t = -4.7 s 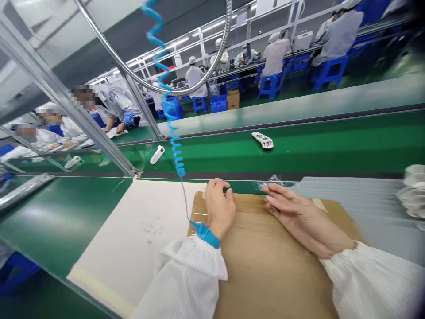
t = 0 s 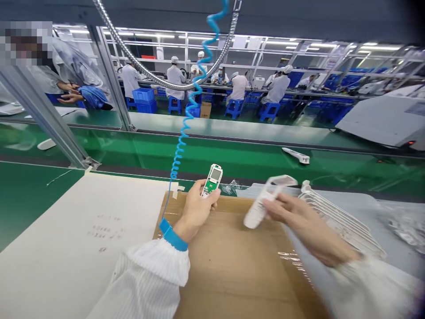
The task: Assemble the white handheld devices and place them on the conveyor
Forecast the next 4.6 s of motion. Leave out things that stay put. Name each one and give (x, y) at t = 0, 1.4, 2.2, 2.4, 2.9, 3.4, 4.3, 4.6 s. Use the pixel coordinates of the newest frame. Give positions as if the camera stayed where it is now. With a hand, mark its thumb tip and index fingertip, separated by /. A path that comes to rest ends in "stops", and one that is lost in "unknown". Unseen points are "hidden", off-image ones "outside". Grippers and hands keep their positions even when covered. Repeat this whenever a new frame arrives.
white handheld device body: (212, 181) (261, 192) (245, 195) (250, 193) (185, 156) (128, 147) stops
white plastic front cover: (267, 199) (246, 199) (229, 200) (234, 198) hidden hidden hidden hidden
left hand: (222, 189)/(215, 185) (239, 206)/(239, 196) (243, 203)/(239, 191) (238, 206)/(232, 188) (179, 161)/(181, 160) (194, 178)/(191, 176) (202, 193)/(202, 188) (201, 193)/(202, 188)
right hand: (263, 202)/(261, 205) (265, 179)/(244, 184) (237, 194)/(235, 197) (246, 185)/(237, 191) (238, 190)/(235, 186) (238, 190)/(236, 186) (234, 198)/(234, 189) (233, 201)/(235, 190)

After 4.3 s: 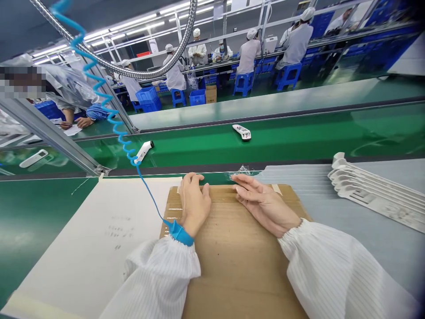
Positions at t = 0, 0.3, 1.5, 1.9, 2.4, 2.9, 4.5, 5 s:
white handheld device body: (242, 132) (242, 132) (242, 132) (242, 132) (212, 129) (237, 143) (196, 180) (204, 177)
left hand: (204, 186)/(205, 180) (204, 185)/(205, 180) (204, 186)/(205, 180) (190, 171)/(188, 171) (211, 136)/(205, 137) (210, 144)/(208, 144) (210, 177)/(210, 183) (224, 187)/(217, 187)
right hand: (237, 187)/(237, 178) (236, 191)/(239, 178) (236, 189)/(239, 181) (239, 188)/(239, 181) (241, 187)/(241, 180) (247, 174)/(244, 173) (323, 186)/(320, 187) unknown

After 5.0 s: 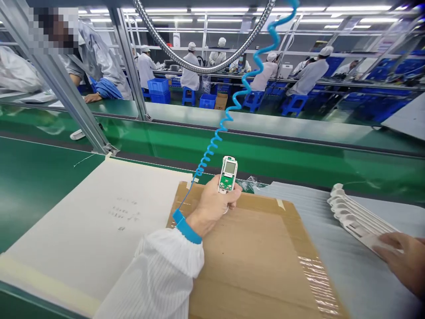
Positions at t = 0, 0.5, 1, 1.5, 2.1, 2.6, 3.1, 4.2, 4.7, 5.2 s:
white handheld device body: (228, 177) (228, 177) (241, 182) (251, 184) (250, 184) (243, 183) (271, 185) (295, 207) (296, 193) (298, 190)
white plastic front cover: hidden (308, 185) (264, 187) (266, 190) (270, 191) (256, 193) (243, 191) (269, 217) (237, 198) (250, 197)
left hand: (245, 191)/(236, 190) (248, 191)/(238, 189) (250, 197)/(238, 193) (254, 198)/(241, 195) (256, 200)/(240, 194) (226, 173)/(231, 189) (251, 199)/(250, 184) (281, 237)/(259, 207) (263, 200)/(256, 187) (251, 205)/(244, 189)

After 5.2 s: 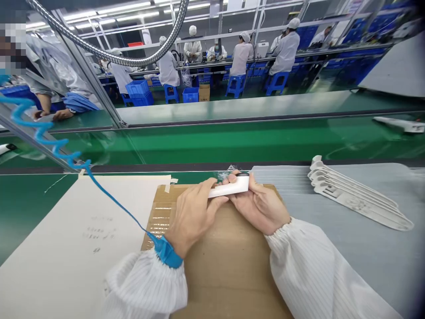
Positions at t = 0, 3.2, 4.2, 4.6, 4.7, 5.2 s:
white handheld device body: (229, 184) (95, 152) stops
left hand: (226, 197)/(219, 182) (234, 197)/(221, 184) (190, 190)/(196, 185) stops
right hand: (246, 168)/(239, 173) (233, 175)/(234, 166) (229, 186)/(231, 170) stops

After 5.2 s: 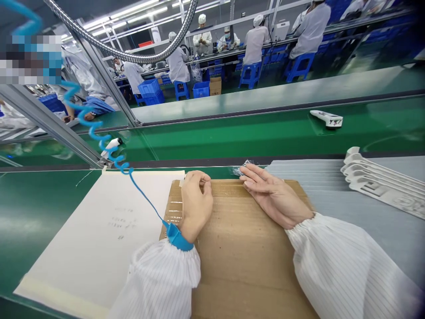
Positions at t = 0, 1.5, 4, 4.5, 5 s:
white handheld device body: (327, 118) (327, 118) (327, 118) (261, 141) (211, 158)

